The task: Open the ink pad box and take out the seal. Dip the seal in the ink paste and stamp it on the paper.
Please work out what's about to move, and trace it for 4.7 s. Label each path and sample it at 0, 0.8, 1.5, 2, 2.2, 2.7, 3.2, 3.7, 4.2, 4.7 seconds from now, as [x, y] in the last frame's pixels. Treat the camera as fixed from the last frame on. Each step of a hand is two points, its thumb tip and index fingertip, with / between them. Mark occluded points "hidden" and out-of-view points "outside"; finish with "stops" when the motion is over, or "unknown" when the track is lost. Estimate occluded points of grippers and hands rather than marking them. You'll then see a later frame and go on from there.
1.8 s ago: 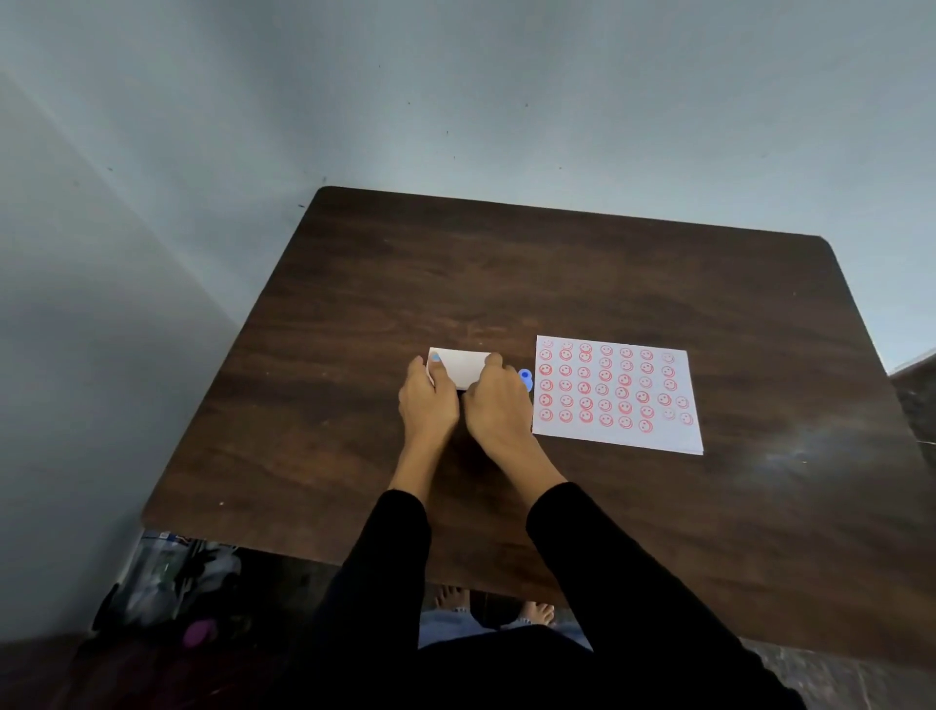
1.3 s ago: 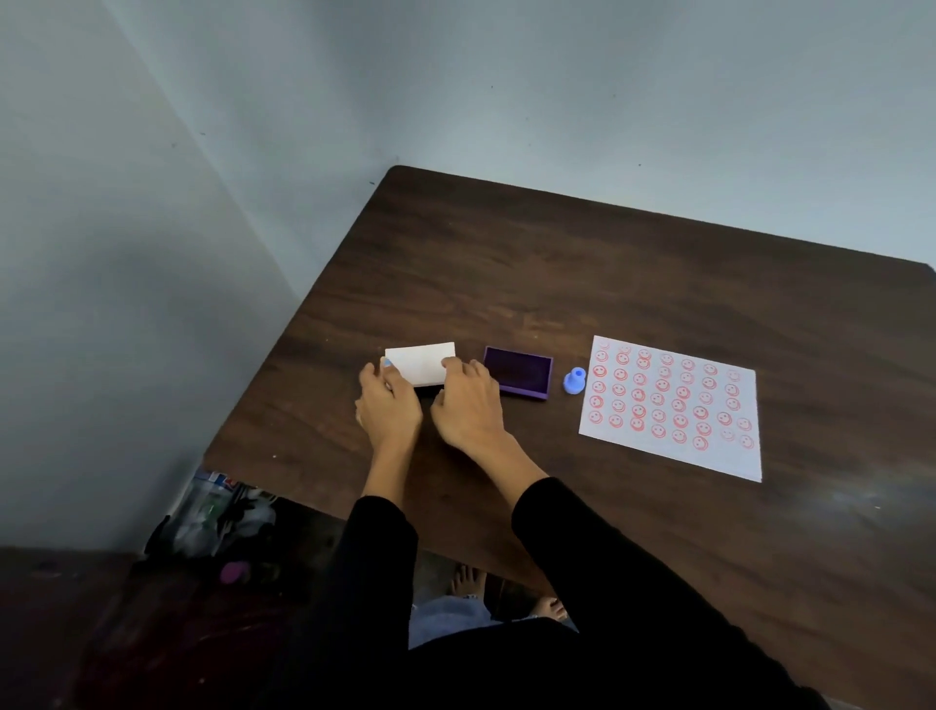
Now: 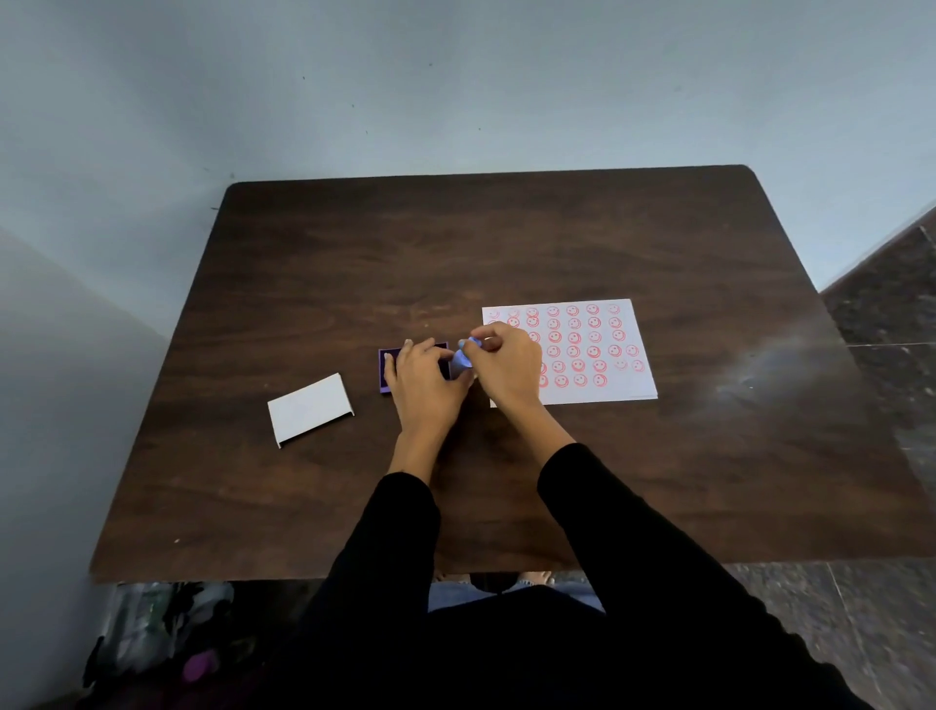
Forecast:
small blue seal stamp: [467, 354] [472, 349] [484, 306] [454, 323] [442, 330] [405, 363] [408, 369] [407, 361] [408, 363] [501, 311]
round blue seal cap: [461, 362] [467, 358] [474, 381] stops
left hand: [469, 364]/[451, 352] [475, 364]/[462, 356] [469, 380]/[379, 344] [455, 383]/[361, 354] [454, 383]/[367, 357] [417, 382]/[369, 357] [416, 389]/[371, 363] [414, 385]/[370, 359] [415, 384]/[369, 359] [481, 396]/[473, 377]
right hand: [463, 341]/[469, 339] [474, 355]/[466, 326] [484, 304]/[474, 300] [460, 315]/[455, 310] [441, 330]/[440, 318] [406, 360]/[406, 343] [401, 372]/[410, 365] [402, 366]/[407, 357] [400, 369]/[407, 358] [487, 306]/[502, 305]

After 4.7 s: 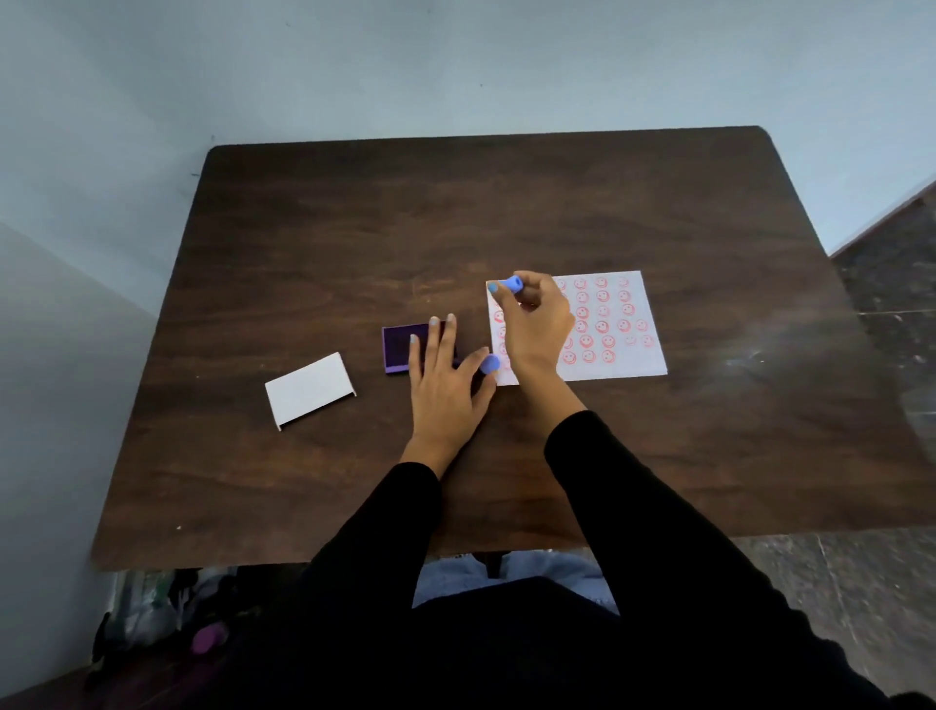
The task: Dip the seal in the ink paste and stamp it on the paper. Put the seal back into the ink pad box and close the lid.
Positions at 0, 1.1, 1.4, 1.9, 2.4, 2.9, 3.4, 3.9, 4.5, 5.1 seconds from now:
small blue seal stamp: [509, 285] [637, 352] [628, 354] [625, 351] [627, 353] [627, 352] [639, 347] [756, 312] [705, 280] [459, 311]
round blue seal cap: [490, 363] [490, 363] [490, 363] [490, 363] [490, 363] [490, 363] [490, 363] [490, 363] [475, 357] [446, 332]
left hand: [487, 374]/[479, 354] [577, 356]/[575, 322] [576, 357]/[574, 323] [578, 356]/[574, 322] [579, 359]/[575, 325] [579, 358]/[575, 324] [579, 357]/[578, 323] [505, 369]/[476, 337] [480, 361]/[472, 344] [458, 335]/[445, 316]
right hand: [495, 281]/[510, 279] [631, 350]/[648, 341] [620, 353]/[638, 342] [617, 353]/[635, 343] [617, 353]/[637, 344] [617, 353]/[637, 343] [627, 345]/[646, 338] [760, 291]/[756, 307] [701, 263]/[705, 274] [450, 318]/[455, 305]

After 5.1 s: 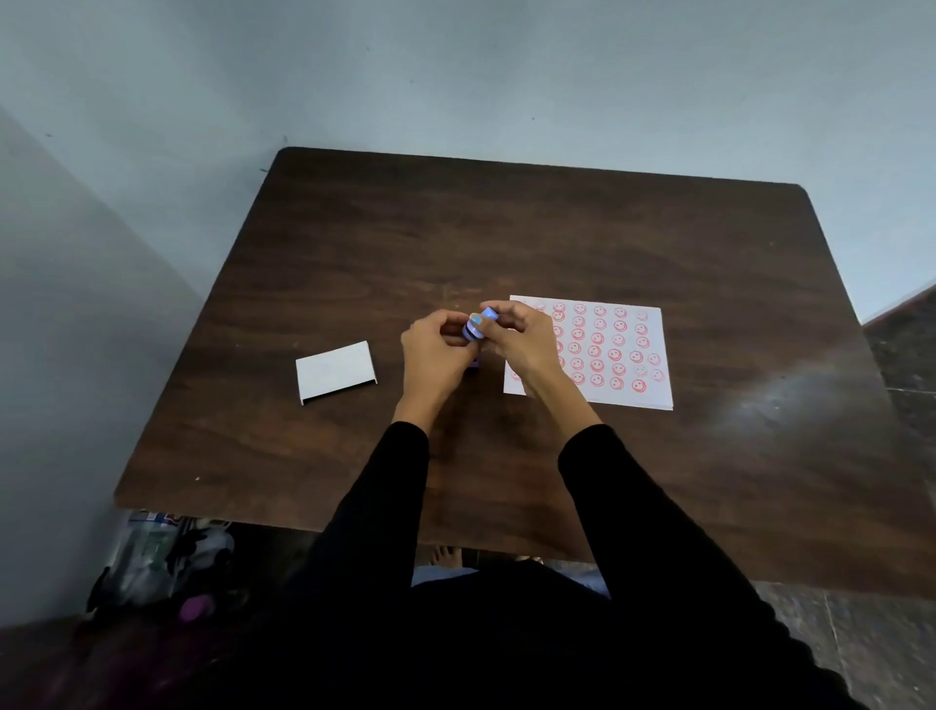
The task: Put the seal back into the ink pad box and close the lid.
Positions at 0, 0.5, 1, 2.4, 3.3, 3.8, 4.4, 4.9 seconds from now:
white ink pad lid: [336, 370] [336, 370] [336, 370] [333, 371] [440, 341] stops
small blue seal stamp: [484, 319] [483, 319] [477, 317] [500, 342] stops
round blue seal cap: [469, 332] [471, 328] [466, 327] [492, 353] hidden hidden hidden hidden
left hand: [481, 340]/[471, 321] [479, 339]/[469, 320] [473, 337]/[461, 315] [281, 366]/[277, 374] [405, 367]/[381, 330] [414, 366]/[385, 327] [416, 368]/[390, 327] [406, 368]/[390, 322]
right hand: [475, 323]/[482, 312] [471, 325]/[481, 316] [462, 322]/[475, 315] [339, 382]/[363, 353] [459, 370]/[468, 338] [463, 376]/[471, 339] stops

